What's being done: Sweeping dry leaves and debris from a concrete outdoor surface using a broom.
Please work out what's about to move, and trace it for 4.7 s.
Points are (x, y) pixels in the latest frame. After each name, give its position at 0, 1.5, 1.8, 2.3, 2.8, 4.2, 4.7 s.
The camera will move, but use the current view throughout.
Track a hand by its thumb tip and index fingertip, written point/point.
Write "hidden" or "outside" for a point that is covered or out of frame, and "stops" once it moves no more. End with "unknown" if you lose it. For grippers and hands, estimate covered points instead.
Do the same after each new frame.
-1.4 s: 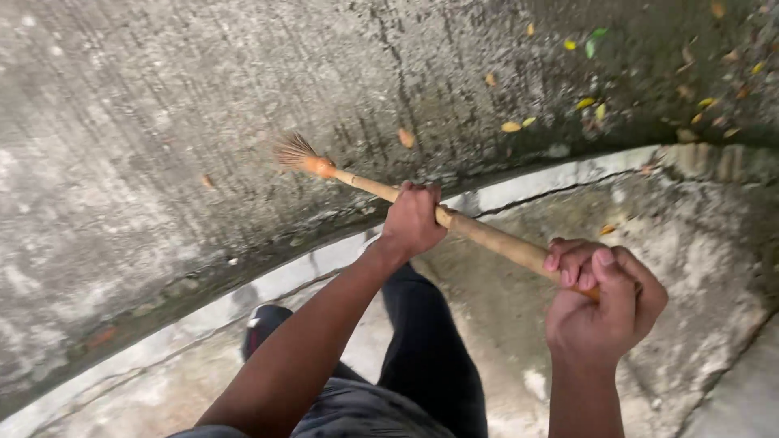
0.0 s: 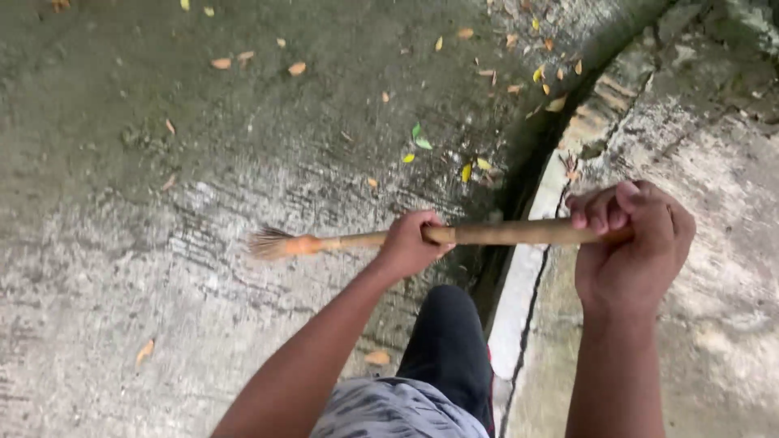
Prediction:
stick broom with bamboo handle: (432, 235) (605, 145) (562, 300) (535, 308) (477, 229) (659, 128) (719, 175)
left hand: (455, 242)/(440, 231) (569, 212)/(588, 209) (531, 360)/(544, 363) (491, 363)/(502, 356) (464, 311)/(469, 292) (621, 178)/(628, 168) (666, 227)/(677, 216)
right hand: (630, 198)/(619, 232) (561, 124)/(493, 131) (506, 226)/(478, 228) (501, 435)/outside (406, 155)/(389, 178) outside outside

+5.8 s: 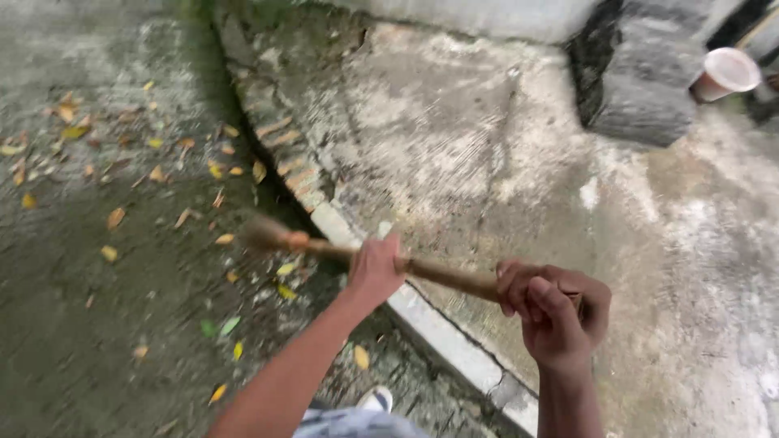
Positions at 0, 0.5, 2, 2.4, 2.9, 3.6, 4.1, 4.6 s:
stick broom with bamboo handle: (396, 263) (386, 228) (324, 33) outside outside (168, 44) (131, 22) outside
left hand: (401, 258)/(394, 253) (395, 243)/(392, 231) (346, 68)/(337, 69) (303, 21)/(299, 13) (240, 0)/(231, 9) (210, 87)/(205, 77) (187, 73)/(181, 68) (178, 38)/(176, 36)
right hand: (546, 277)/(542, 312) (431, 270)/(439, 295) outside/(387, 19) outside outside outside outside outside

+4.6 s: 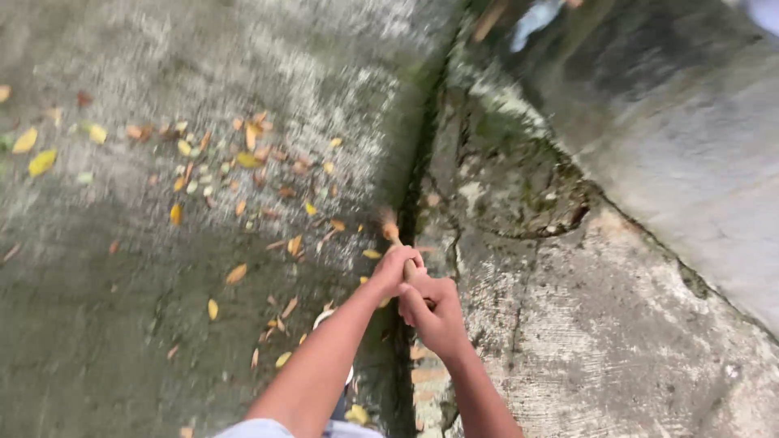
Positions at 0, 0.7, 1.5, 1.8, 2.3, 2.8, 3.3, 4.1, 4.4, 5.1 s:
stick broom with bamboo handle: (405, 262) (387, 227) (379, 197) (385, 143) (317, 127) (351, 75) (369, 68) (336, 77) (334, 1) (255, 10)
left hand: (421, 280)/(420, 276) (402, 246)/(407, 237) (386, 212)/(385, 202) (406, 176)/(403, 168) (338, 156)/(332, 146) (382, 125)/(376, 120) (380, 107)/(377, 99) (344, 112)/(342, 107) (355, 44)/(351, 39) (291, 53)/(287, 50)
right hand: (410, 290)/(413, 318) (448, 211)/(455, 245) (446, 165)/(459, 191) (409, 140)/(420, 158) (392, 50)/(401, 84) (363, 28)/(380, 56) outside outside outside outside

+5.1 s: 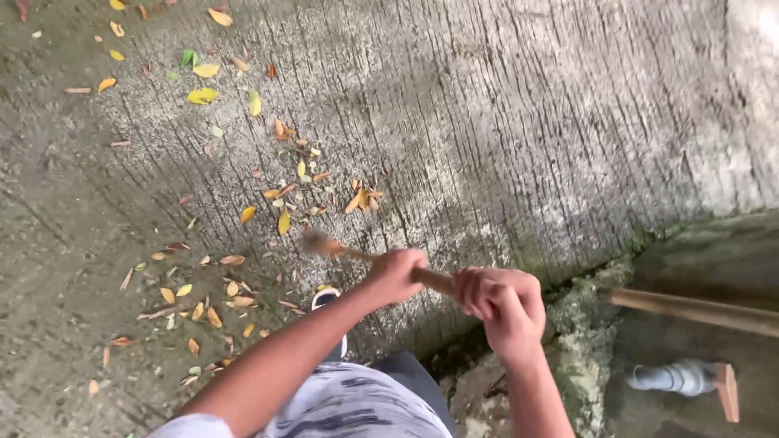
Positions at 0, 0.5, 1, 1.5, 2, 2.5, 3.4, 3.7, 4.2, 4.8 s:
stick broom with bamboo handle: (407, 271) (372, 276) (435, 237) (379, 279) (419, 207) (342, 242) (258, 283) (338, 195) (370, 146) (427, 79)
left hand: (418, 277)/(417, 274) (388, 285)/(389, 275) (449, 245)/(446, 241) (391, 286)/(389, 284) (435, 222)/(430, 219) (358, 256)/(362, 252) (286, 280)/(284, 277) (363, 208)/(358, 202) (385, 178)/(381, 169) (433, 117)/(438, 110)
right hand: (488, 282)/(492, 313) (437, 280)/(441, 303) (475, 261)/(478, 286) (489, 241)/(492, 268) (424, 231)/(429, 252) (413, 203)/(417, 224) (328, 232)/(350, 255) (389, 191)/(405, 215) (420, 115)/(434, 133) (474, 42)/(481, 69)

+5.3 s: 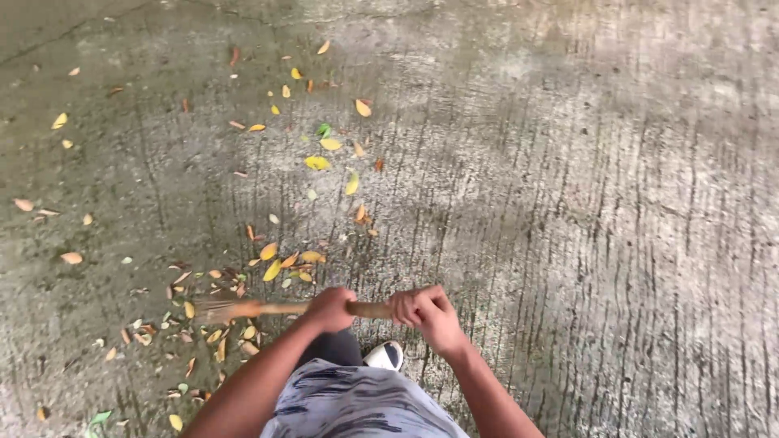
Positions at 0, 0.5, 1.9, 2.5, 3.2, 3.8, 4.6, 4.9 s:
stick broom with bamboo handle: (335, 308) (420, 244) (263, 180) (338, 176) (339, 233) (326, 284) (192, 254) (158, 234)
left hand: (352, 312)/(351, 311) (434, 263)/(433, 259) (303, 196)/(300, 193) (370, 198)/(369, 196) (379, 252)/(371, 252) (356, 296)/(352, 291) (242, 275)/(239, 272) (217, 255)/(218, 252)
right hand: (407, 299)/(420, 324) (417, 262)/(424, 276) (270, 124)/(278, 143) (330, 155)/(335, 171) (410, 190)/(411, 222) (340, 291)/(355, 303) (179, 238)/(191, 253) (145, 201)/(157, 223)

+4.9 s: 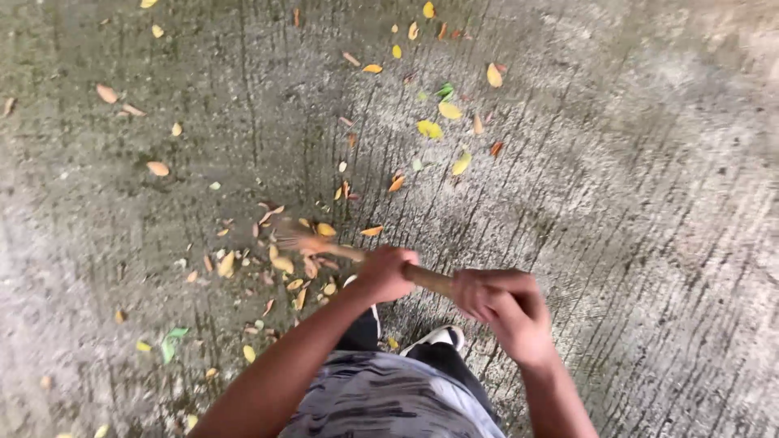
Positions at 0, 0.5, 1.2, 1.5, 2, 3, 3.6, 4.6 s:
stick broom with bamboo handle: (397, 269) (446, 239) (616, 161) (599, 164) (614, 149) (568, 187) (532, 179) (572, 208)
pale yellow leaf: (461, 163) (461, 163) (461, 163) (560, 103) (296, 169) stops
left hand: (413, 278)/(414, 274) (454, 256)/(451, 249) (597, 195)/(599, 191) (570, 199)/(572, 197) (590, 190)/(593, 190) (569, 223)/(558, 222) (516, 207)/(507, 205) (539, 223)/(540, 219)
right hand: (479, 290)/(487, 319) (465, 291)/(472, 305) (699, 180)/(701, 210) (681, 163)/(674, 190) outside/(776, 162) (585, 183)/(575, 196) (696, 212)/(652, 248) (717, 252)/(698, 283)

